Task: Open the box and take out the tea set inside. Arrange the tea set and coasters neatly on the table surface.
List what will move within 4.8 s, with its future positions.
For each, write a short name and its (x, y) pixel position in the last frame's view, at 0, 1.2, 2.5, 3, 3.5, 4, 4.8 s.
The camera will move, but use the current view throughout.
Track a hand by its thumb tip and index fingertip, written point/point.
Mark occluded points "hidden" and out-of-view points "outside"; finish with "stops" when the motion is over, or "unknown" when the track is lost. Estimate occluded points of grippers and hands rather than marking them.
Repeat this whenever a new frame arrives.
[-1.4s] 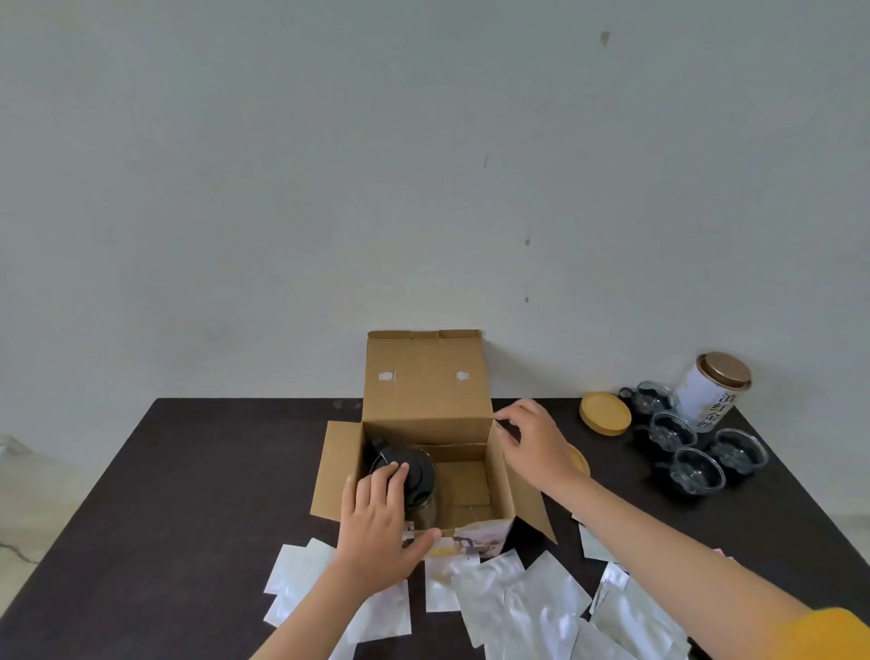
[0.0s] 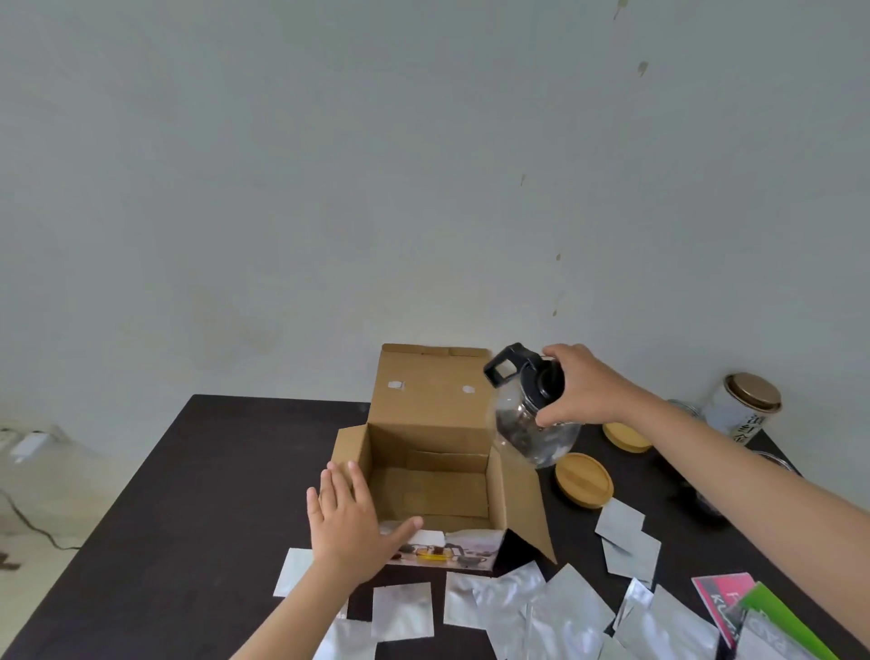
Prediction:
red cardboard tea set box: (432, 493) (432, 493) (432, 493) (390, 512) (396, 500) (400, 494) (398, 505)
glass teapot with black lid: (533, 412) (517, 423) (519, 432) stops
left hand: (420, 514)/(347, 456) (393, 507)/(324, 499) (398, 510)/(326, 456) (351, 481)/(282, 467) (410, 527)/(376, 500) (411, 528)/(373, 496) (401, 505)/(368, 473)
right hand: (536, 420)/(543, 348) (518, 428)/(519, 383) (508, 548)/(506, 512) (485, 488)/(485, 474) (467, 433)/(475, 429) (460, 430)/(475, 407) (461, 427)/(497, 394)

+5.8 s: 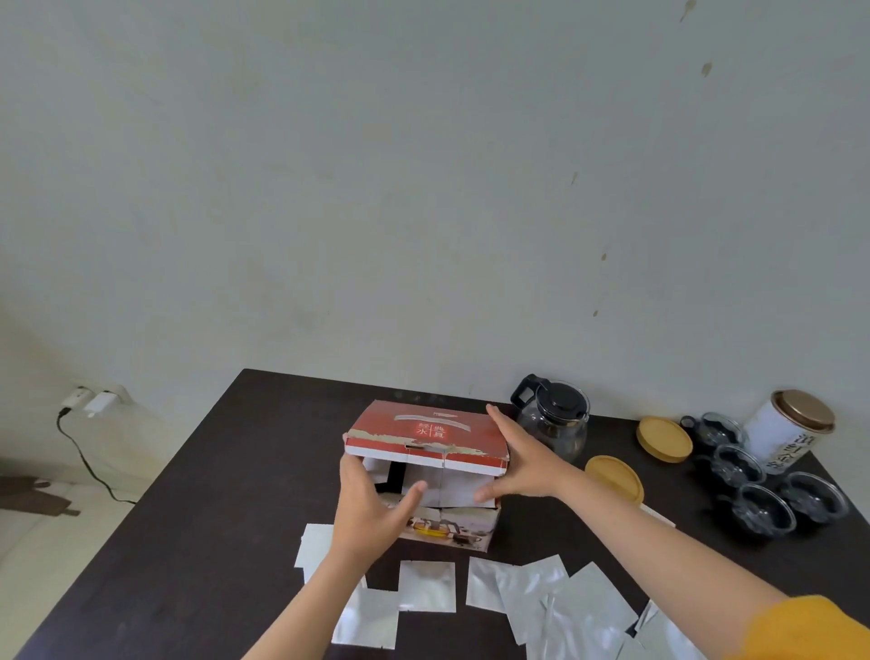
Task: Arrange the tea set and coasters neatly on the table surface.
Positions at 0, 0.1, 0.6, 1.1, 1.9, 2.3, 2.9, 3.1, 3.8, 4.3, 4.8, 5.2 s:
red cardboard tea set box: (428, 469) (426, 470) (422, 470) (424, 471) (428, 467) (427, 466) (426, 464) (428, 464) (443, 400) stops
left hand: (427, 484)/(379, 434) (418, 476)/(345, 426) (386, 485)/(346, 452) (379, 483)/(343, 454) (406, 505)/(384, 453) (408, 504)/(385, 455) (405, 498)/(387, 465) (407, 500)/(386, 465) (415, 421)/(409, 386) (427, 424)/(408, 384) (518, 502)/(493, 475) (540, 484)/(492, 471)
right hand: (470, 496)/(487, 404) (474, 512)/(482, 411) (466, 514)/(468, 443) (460, 519)/(468, 447) (442, 541)/(439, 492) (440, 557)/(440, 495) (436, 524)/(437, 473) (442, 516)/(483, 463) (470, 423)/(499, 384) (477, 427)/(505, 380) (584, 494)/(596, 466) (589, 497)/(624, 452)

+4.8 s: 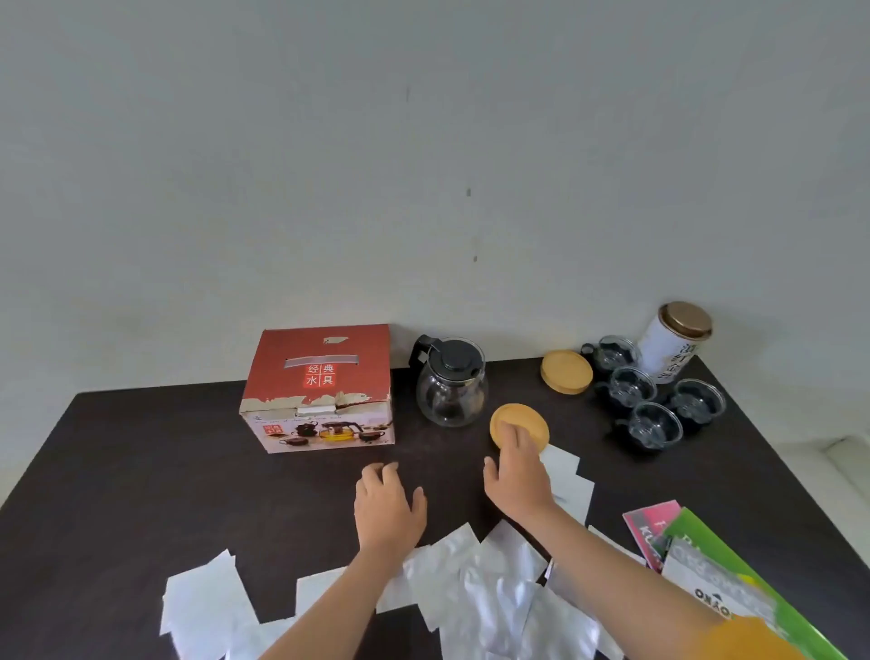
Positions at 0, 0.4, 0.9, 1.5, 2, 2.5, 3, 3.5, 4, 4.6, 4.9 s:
round bamboo coaster: (519, 426) (516, 426) (516, 422) (575, 422) stops
round bamboo coaster: (567, 370) (567, 370) (567, 370) (567, 370) (563, 367) (526, 375) (510, 382) stops
glass cup with black handle: (613, 355) (613, 355) (613, 355) (613, 355) (613, 355) (613, 355) (613, 355) (611, 351) (597, 344) (514, 369) (518, 371)
left hand: (421, 481)/(393, 457) (449, 450)/(397, 448) stops
right hand: (488, 455)/(498, 422) (497, 453)/(528, 397) (507, 446)/(516, 388) (575, 453)/(564, 398) (553, 385)/(567, 349) (514, 392)/(530, 357) (512, 384)/(522, 357) (594, 363)/(615, 343) (586, 355)/(603, 334) (501, 379)/(516, 349) (518, 390)/(533, 347)

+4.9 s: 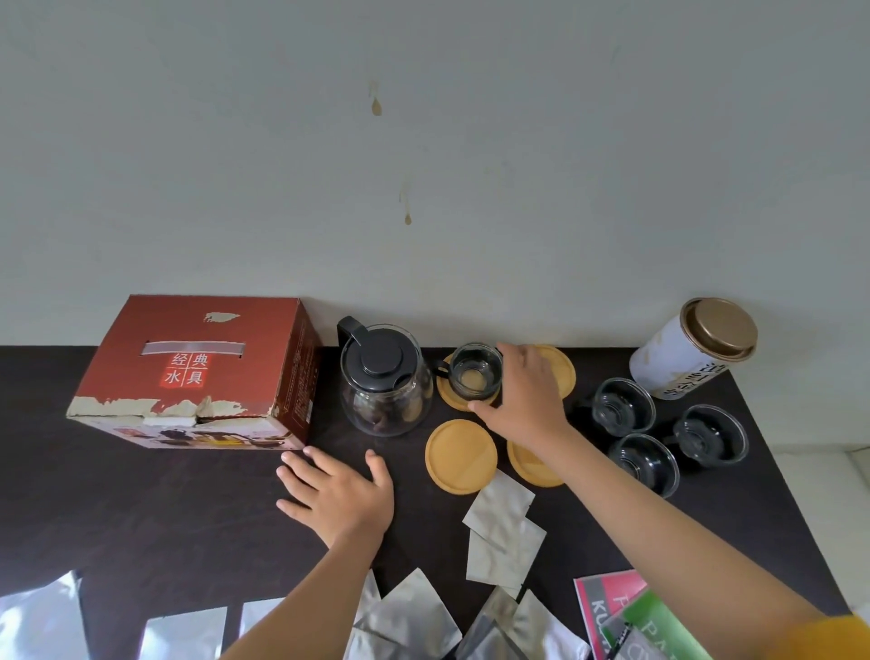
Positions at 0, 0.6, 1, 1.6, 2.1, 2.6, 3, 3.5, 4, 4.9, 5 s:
glass cup with black handle: (621, 408) (620, 403) (564, 360) (552, 363) stops
glass cup with black handle: (644, 465) (644, 465) (644, 465) (644, 465) (651, 470) (613, 457) (474, 447) (461, 448) stops
glass cup with black handle: (708, 437) (708, 437) (708, 437) (708, 437) (708, 437) (708, 437) (708, 437) (708, 437) (708, 437) (589, 445) (568, 444)
right hand: (468, 400)/(499, 343) (603, 429)/(613, 370) (543, 381)/(567, 335) (535, 391)/(580, 346) (605, 481)/(677, 467) (570, 466)/(630, 452) (438, 464)/(493, 438) (432, 474)/(501, 441) (651, 456)/(701, 487) (548, 436)/(606, 436) (524, 434)/(577, 434)

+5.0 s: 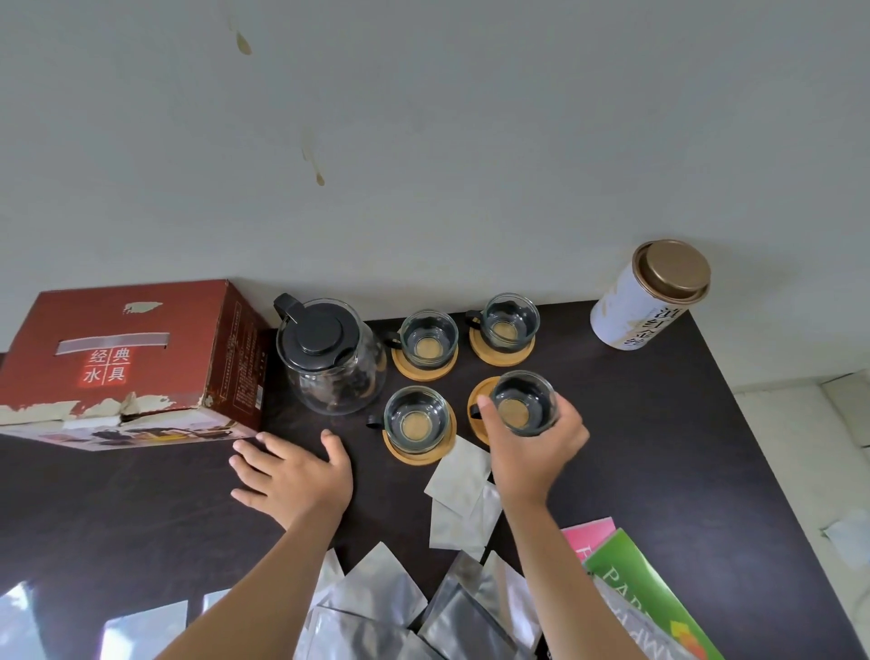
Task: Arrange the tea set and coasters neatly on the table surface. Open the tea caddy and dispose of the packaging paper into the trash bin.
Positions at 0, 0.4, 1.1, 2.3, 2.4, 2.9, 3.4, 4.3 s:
glass cup with black handle: (522, 404) (508, 403) stops
white tea caddy: (642, 302) (642, 302) (642, 302) (631, 295) (625, 295) (607, 302) stops
bronze tea caddy lid: (673, 271) (673, 271) (673, 271) (717, 271) (719, 313) (608, 398) stops
left hand: (329, 438)/(267, 445) (330, 438)/(269, 444) (370, 455)/(325, 438) (670, 311)/(613, 272) (669, 313)/(603, 270) (639, 329)/(581, 271) (606, 390)/(537, 340) outside
right hand: (478, 399)/(534, 393) (460, 395)/(524, 400) (560, 422)/(629, 410) (692, 277)/(747, 256) (689, 324)/(747, 300) (582, 415)/(629, 377) (578, 457)/(637, 416) outside

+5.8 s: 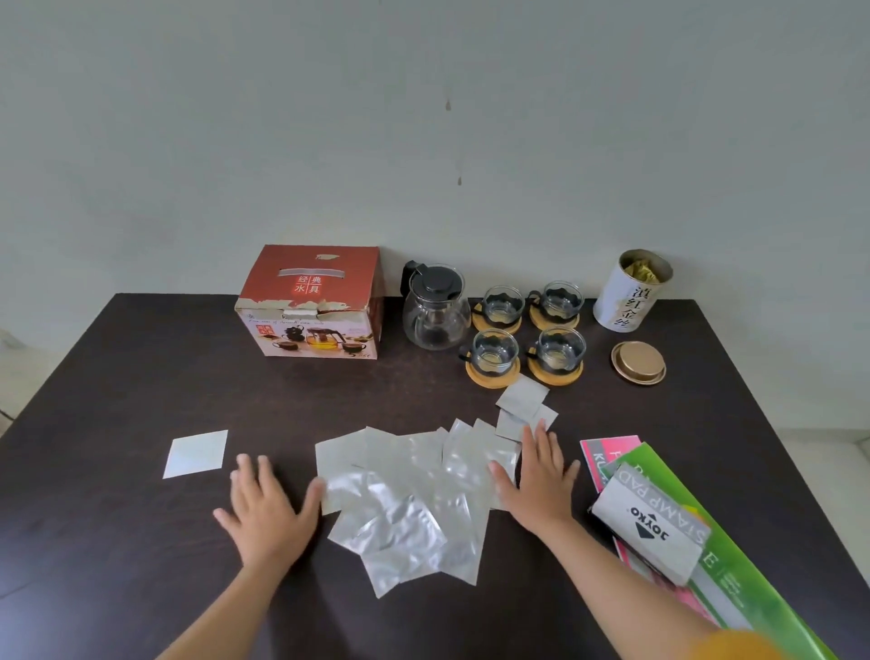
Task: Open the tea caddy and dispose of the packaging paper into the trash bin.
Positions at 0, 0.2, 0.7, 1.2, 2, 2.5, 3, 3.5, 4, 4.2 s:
bunch of silver foil packets: (412, 501) (411, 504) (410, 510) (393, 498) (387, 507) (377, 515) (386, 528) (390, 533) (388, 529) (402, 537)
left hand: (320, 482)/(264, 463) (275, 469)/(225, 462) (375, 500)/(330, 476) (374, 576)/(326, 529) (393, 579)/(329, 526) (386, 571)/(330, 525) (386, 567)/(329, 521) (387, 570)/(326, 524) (356, 538)/(312, 503) (346, 489)/(315, 456)
right hand: (494, 458)/(528, 422) (493, 453)/(517, 416) (463, 481)/(487, 446) (396, 561)/(419, 499) (429, 513)/(437, 469) (391, 510)/(408, 453) (344, 482)/(357, 424) (402, 525)/(424, 455) (388, 546)/(434, 487) (388, 572)/(445, 519)

